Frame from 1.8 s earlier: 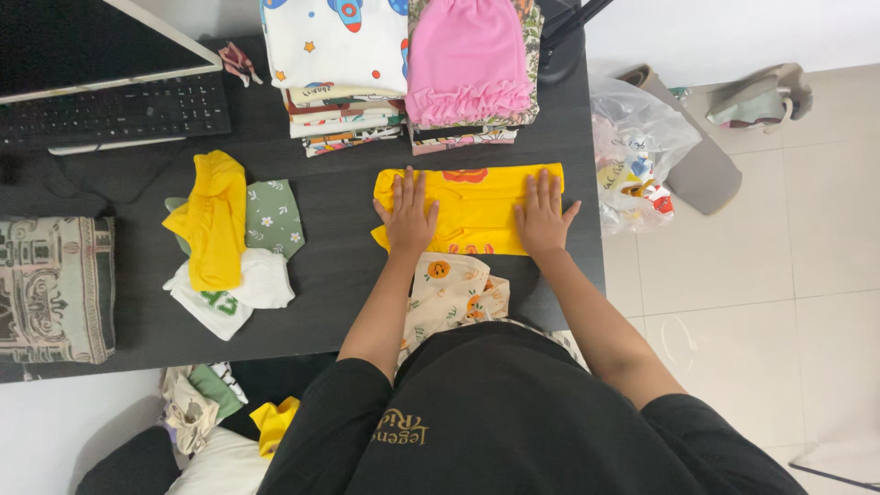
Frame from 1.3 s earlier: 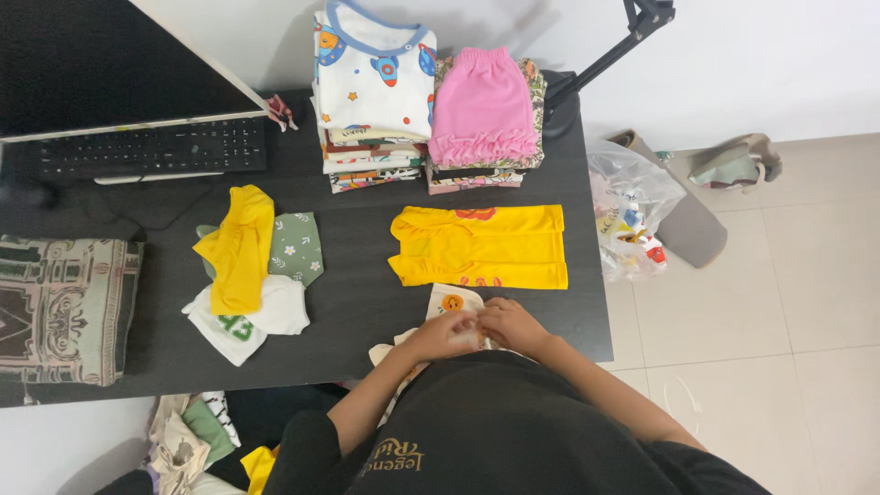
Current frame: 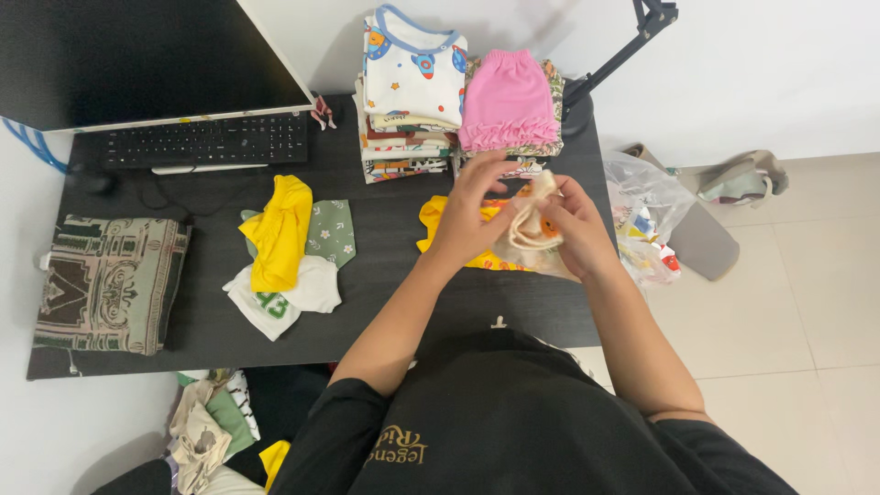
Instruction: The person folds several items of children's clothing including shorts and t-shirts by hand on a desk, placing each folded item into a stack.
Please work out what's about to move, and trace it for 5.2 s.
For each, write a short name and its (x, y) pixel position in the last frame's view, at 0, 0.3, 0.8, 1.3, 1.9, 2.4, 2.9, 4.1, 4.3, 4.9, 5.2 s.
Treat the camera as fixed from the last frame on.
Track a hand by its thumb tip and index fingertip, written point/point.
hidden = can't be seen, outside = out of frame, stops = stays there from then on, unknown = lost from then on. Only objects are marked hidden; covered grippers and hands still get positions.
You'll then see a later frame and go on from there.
yellow shirt with orange smiley print: (488, 237) (488, 237) (488, 237) (488, 237) (488, 237) (488, 237) (536, 220) (516, 238) (516, 238) (529, 235) (528, 234)
cream shorts with orange fruit print: (533, 223) (508, 236) (529, 247) (502, 216) (485, 210) (503, 220) (542, 186) (542, 196) (539, 197) (395, 179) (395, 179)
left hand: (510, 204)/(505, 166) (497, 209)/(527, 171) (519, 223)/(513, 207) (521, 217)/(521, 199) (437, 185)/(429, 174) (450, 244)/(437, 230) (453, 233)/(457, 234) (485, 255)/(480, 236) (479, 244)/(476, 229) (486, 277)/(478, 248) (496, 277)/(495, 266)
right hand: (545, 204)/(541, 179) (515, 244)/(502, 193) (547, 175)/(562, 177) (519, 177)/(516, 124) (538, 260)/(536, 246) (554, 234)/(575, 225) (573, 203)/(584, 196) (587, 235)/(594, 225) (584, 238)/(592, 227) (519, 273)/(513, 263) (511, 268)/(510, 259)

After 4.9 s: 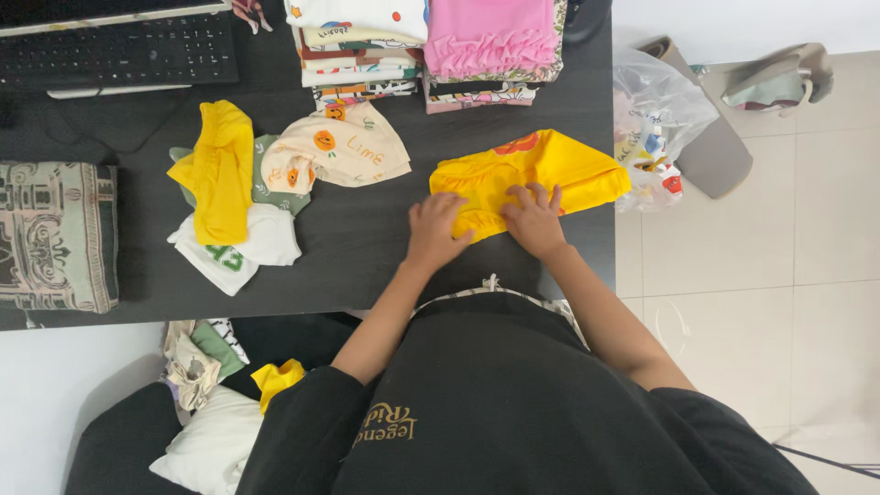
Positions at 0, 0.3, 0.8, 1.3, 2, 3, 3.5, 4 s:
yellow shirt with orange smiley print: (523, 180) (521, 181) (536, 201) (489, 223) (479, 199) (430, 203) (461, 201) (503, 157)
left hand: (469, 232)/(460, 199) (482, 231)/(481, 218) (474, 239)/(478, 195) (440, 196)/(449, 179) (379, 204)/(376, 175) (432, 168)/(424, 147) (391, 132)/(379, 110) (394, 196)/(397, 180)
right hand: (509, 222)/(503, 210) (500, 219)/(499, 208) (516, 225)/(515, 211) (519, 238)/(516, 224) (595, 175)/(608, 165) (442, 230)/(452, 211) (540, 212)/(543, 189) (609, 220)/(618, 213)

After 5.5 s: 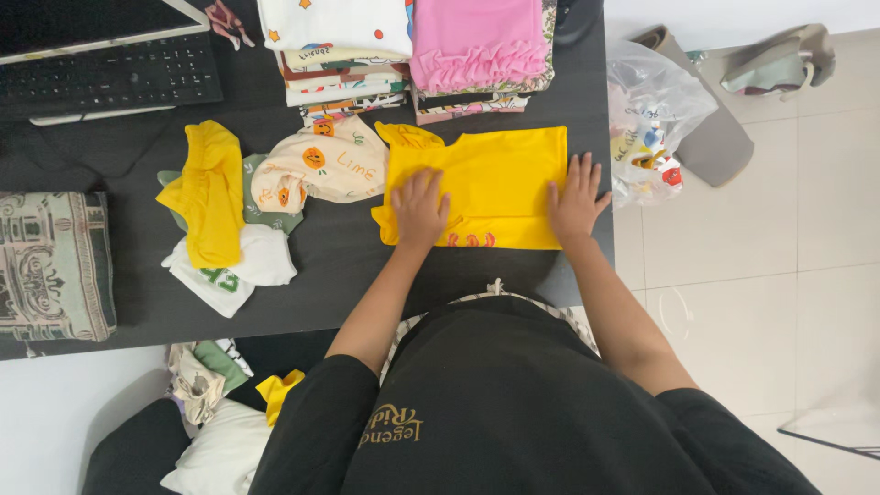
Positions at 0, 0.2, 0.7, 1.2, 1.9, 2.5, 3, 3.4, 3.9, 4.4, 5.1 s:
yellow shirt with orange smiley print: (478, 188) (474, 190) (478, 205) (477, 203) (469, 209) (486, 224) stops
cream shorts with orange fruit print: (323, 165) (323, 165) (323, 165) (323, 165) (331, 161) (368, 211) (432, 239) (430, 251) (465, 242) (461, 302) (465, 200)
left hand: (447, 200)/(438, 174) (398, 156)/(386, 130) (393, 192)/(400, 189) (466, 208)/(458, 173) (278, 202)/(260, 185) (286, 239)/(292, 230) (317, 265)/(318, 248) (354, 303)/(357, 262) (418, 314)/(402, 290) (447, 357)/(463, 366) (392, 220)/(387, 192)
right hand: (551, 187)/(572, 158) (555, 162)/(573, 131) (578, 176)/(567, 176) (480, 207)/(487, 171) (485, 210)/(495, 178) (359, 274)/(353, 245) (448, 280)/(469, 242) (481, 298)/(491, 273) (473, 284)/(481, 275) (454, 289)/(451, 253) (539, 228)/(535, 213)

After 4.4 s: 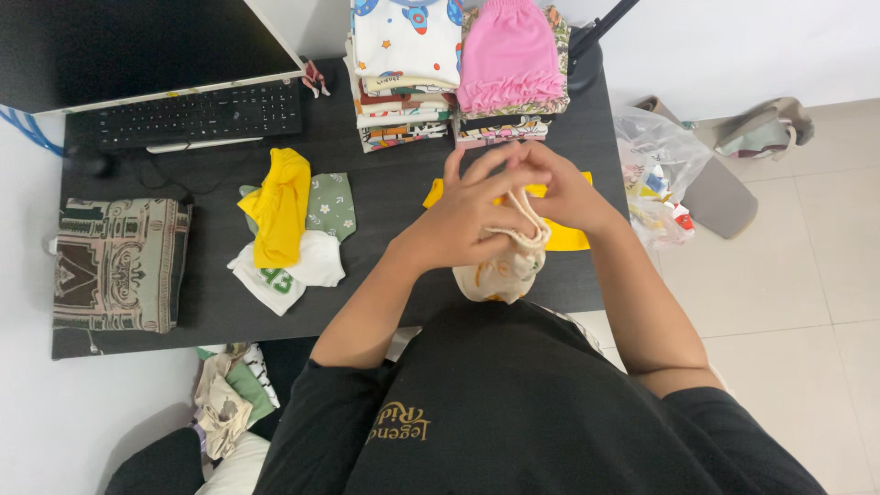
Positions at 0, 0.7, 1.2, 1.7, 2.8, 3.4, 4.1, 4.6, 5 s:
yellow shirt with orange smiley print: (536, 217) (536, 217) (536, 217) (536, 217) (520, 199) (525, 203) (520, 190) (528, 93) (501, 35)
cream shorts with orange fruit print: (506, 254) (511, 179) (538, 184) (533, 191) (489, 197) hidden hidden hidden hidden
left hand: (511, 236)/(527, 236) (456, 167)/(454, 141) (472, 185)/(463, 175) (475, 186)/(460, 172) (492, 208)/(484, 194) (528, 229)/(518, 190) (518, 203)/(515, 176) (512, 52)/(535, 25) (452, 22)/(453, 11)
right hand: (512, 201)/(511, 169) (571, 203)/(567, 192) (605, 161)/(607, 177) (587, 184)/(601, 178) (504, 208)/(506, 176) (510, 214)/(539, 161) (513, 201)/(519, 185) (567, 96)/(601, 52) (540, 3)/outside

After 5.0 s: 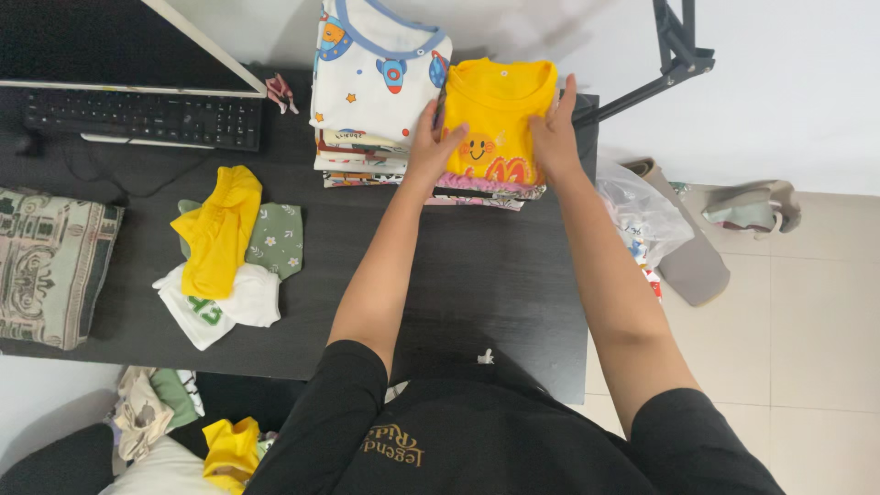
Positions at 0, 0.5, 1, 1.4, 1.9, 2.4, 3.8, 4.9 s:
yellow shirt with orange smiley print: (496, 121) (523, 114) stops
yellow shorts with goggles print: (220, 231) (220, 231) (220, 231) (229, 227) (303, 278) (392, 264) (361, 312) (378, 288)
yellow tank top with goggles print: (231, 452) (231, 452) (231, 452) (231, 452) (231, 452) (231, 452) (231, 452) (249, 400)
left hand: (446, 119)/(450, 100) (445, 209)/(432, 183) (297, 335)/(270, 319) (167, 308)/(157, 307) (146, 323)/(179, 291) (279, 397)/(266, 385) (273, 430)/(261, 422) outside
right hand: (537, 113)/(577, 70) (560, 204)/(565, 200) (355, 362)/(335, 339) (342, 369)/(323, 348) (284, 320)/(282, 268) (395, 324)/(389, 327) (313, 425)/(287, 416) outside/(213, 492)

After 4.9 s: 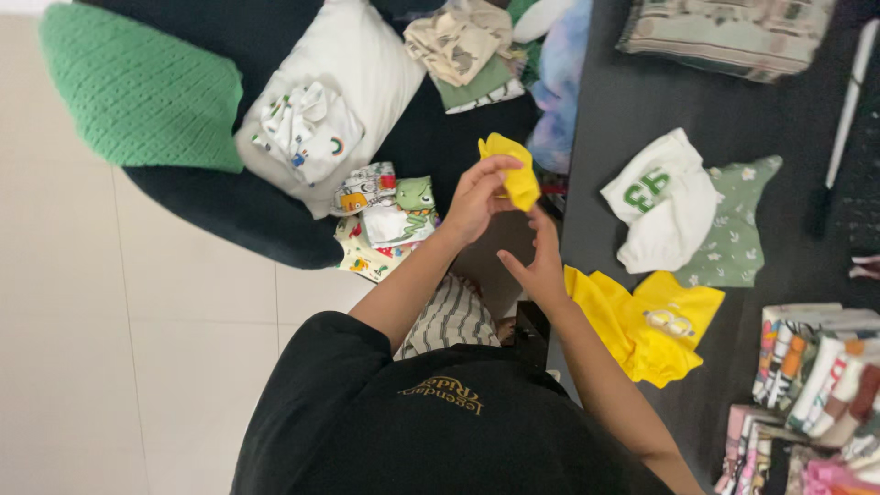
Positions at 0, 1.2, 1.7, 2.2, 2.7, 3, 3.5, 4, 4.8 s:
yellow tank top with goggles print: (512, 169) outside (736, 454) (747, 483) outside outside (692, 486) (696, 479) (694, 471)
left hand: (504, 177)/(517, 166) (827, 460)/(849, 455) (684, 365)/(698, 372) (770, 444)/(777, 439) outside (847, 491)/(875, 490) (677, 448)/(709, 461) (745, 440)/(782, 440) (712, 469)/(751, 480)
right hand: (504, 255)/(523, 214) outside (667, 484)/(693, 488) outside outside outside (650, 487)/outside outside (689, 487)/outside

